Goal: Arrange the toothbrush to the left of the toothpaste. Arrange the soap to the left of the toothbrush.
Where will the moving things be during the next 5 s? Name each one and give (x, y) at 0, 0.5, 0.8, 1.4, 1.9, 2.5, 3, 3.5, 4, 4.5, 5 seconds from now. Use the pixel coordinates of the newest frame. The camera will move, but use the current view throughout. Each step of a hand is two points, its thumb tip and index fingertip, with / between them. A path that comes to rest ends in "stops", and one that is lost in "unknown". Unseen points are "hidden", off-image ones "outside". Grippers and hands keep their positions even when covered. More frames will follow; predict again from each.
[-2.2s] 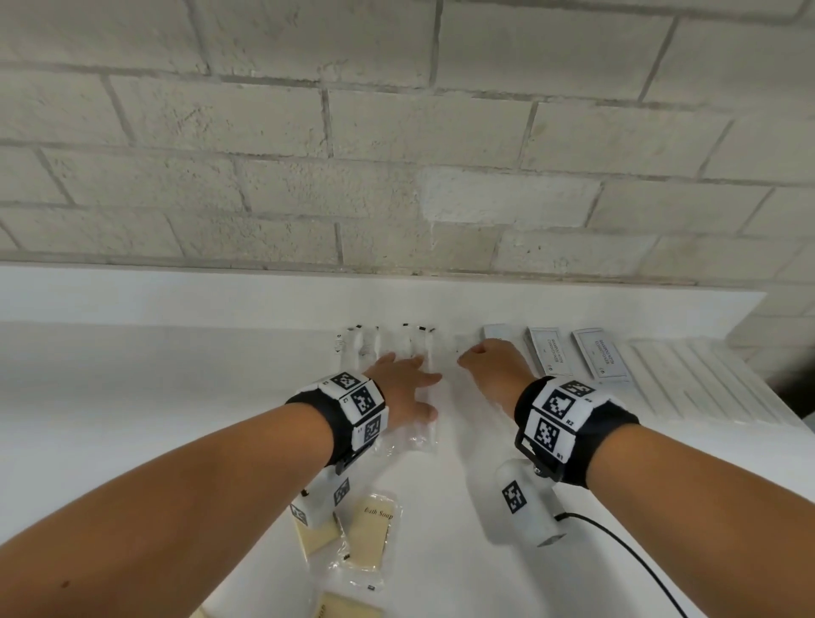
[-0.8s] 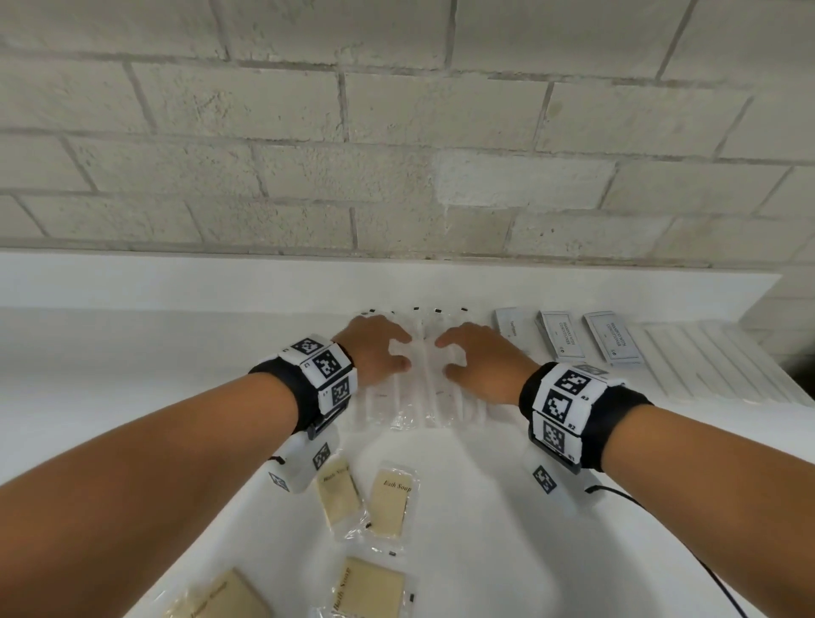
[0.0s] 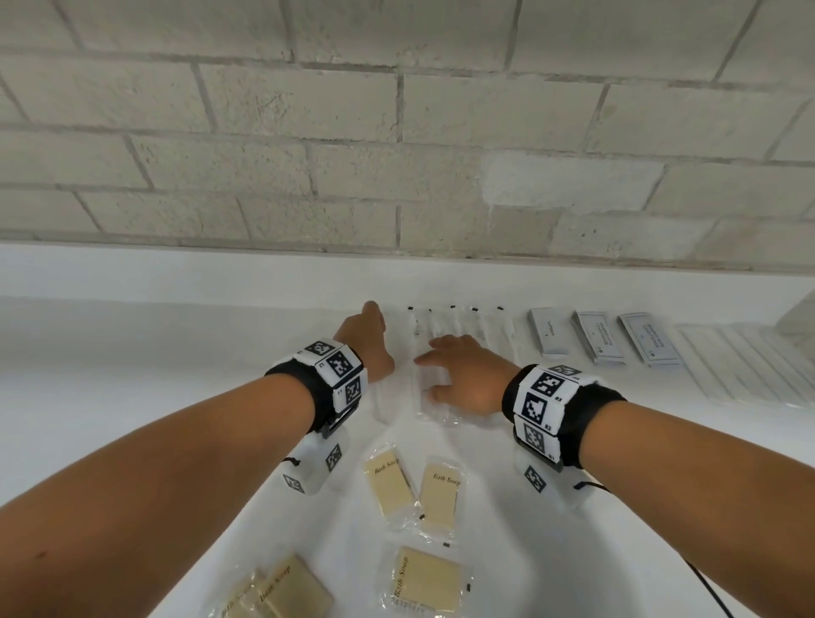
wrapped yellow soap bar: (390, 482) (390, 482) (390, 482) (390, 482) (390, 482) (390, 482) (386, 495) (369, 514) (370, 543) (366, 576) (336, 583)
wrapped yellow soap bar: (439, 496) (439, 496) (439, 496) (439, 496) (439, 496) (439, 496) (447, 498) (423, 509) (407, 536) (378, 561) (344, 568)
left hand: (386, 365)/(381, 333) (389, 383)/(387, 351) (391, 380)/(392, 347) (395, 378)/(393, 345) (441, 367)/(436, 337) (434, 382)/(428, 366) (399, 517)/(371, 466) (372, 524)/(367, 480) (371, 521)/(390, 485) (365, 576)/(373, 502) (340, 544)/(349, 533)
right hand: (428, 391)/(415, 356) (420, 396)/(409, 359) (421, 395)/(412, 357) (421, 394)/(412, 356) (478, 374)/(471, 342) (475, 397)/(467, 381) (448, 550)/(455, 468) (433, 545)/(416, 477) (411, 508)/(408, 514) (399, 517)/(414, 518) outside/(428, 610)

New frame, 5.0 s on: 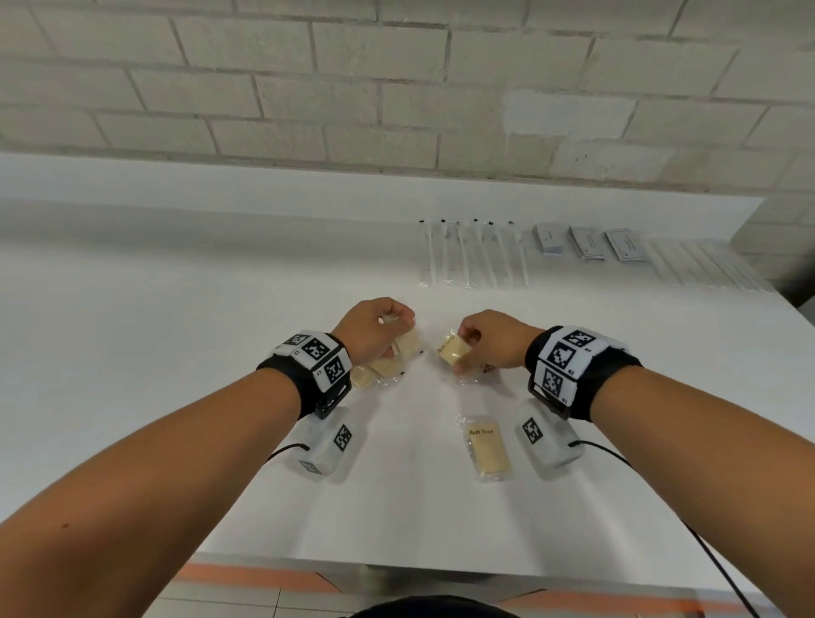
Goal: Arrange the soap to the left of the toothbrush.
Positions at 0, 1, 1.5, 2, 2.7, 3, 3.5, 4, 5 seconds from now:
wrapped yellow soap bar: (455, 350) (429, 345) hidden hidden hidden hidden hidden hidden hidden
wrapped yellow soap bar: (488, 447) (482, 412) (386, 298) (365, 278) (319, 328) (317, 344) (318, 354) (305, 358) (347, 252)
small pile of wrapped soap bars: (377, 371) (377, 371) (377, 371) (377, 371) (377, 371) (370, 366) (362, 368) (352, 375) (388, 233)
left hand: (410, 317)/(414, 318) (411, 323)/(411, 321) (367, 286)/(371, 263) (350, 277)/(338, 232) (314, 320)/(315, 316) (311, 334)/(311, 332) (311, 348)/(314, 342) (296, 355)/(301, 347) (339, 243)/(329, 230)
right hand: (455, 373)/(463, 351) (479, 406)/(481, 381) (387, 307)/(397, 297) (359, 290)/(362, 289) (380, 339)/(370, 327) (378, 354)/(377, 329) (364, 377)/(370, 364) (345, 391)/(359, 373) (371, 234)/(397, 220)

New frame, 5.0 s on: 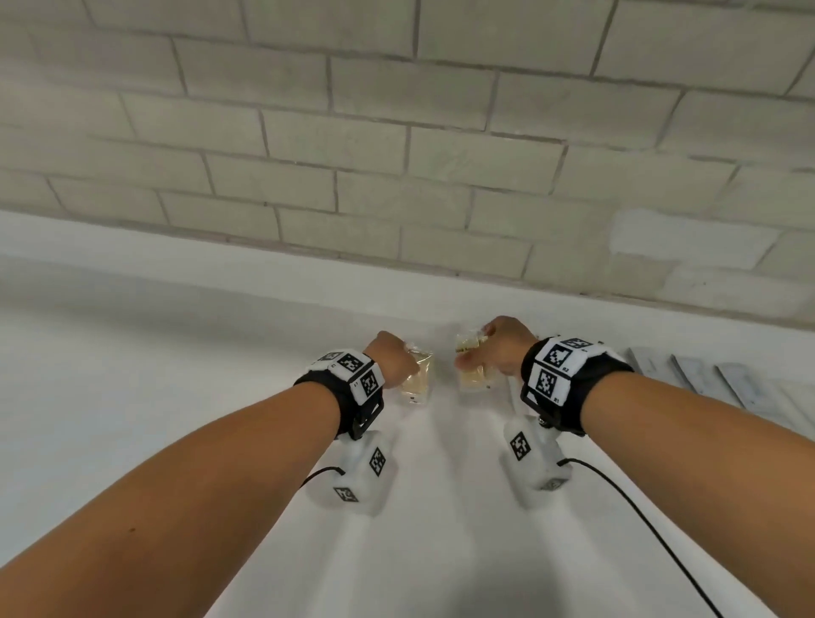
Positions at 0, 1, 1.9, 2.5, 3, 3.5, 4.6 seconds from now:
wrapped yellow soap bar: (415, 373) (462, 346) (468, 346) (469, 346) (473, 343) (412, 336) (435, 337)
left hand: (410, 367)/(404, 356) (452, 329)/(444, 342) (468, 341)/(459, 343) (463, 337)/(456, 346) (463, 322)/(457, 334) (403, 323)/(391, 337) (426, 335)/(422, 339)
right hand: (453, 365)/(480, 343) (468, 339)/(481, 341) (476, 345)/(475, 343) (477, 344)/(476, 342) (478, 337)/(482, 339) (408, 355)/(429, 349) (444, 322)/(441, 323)

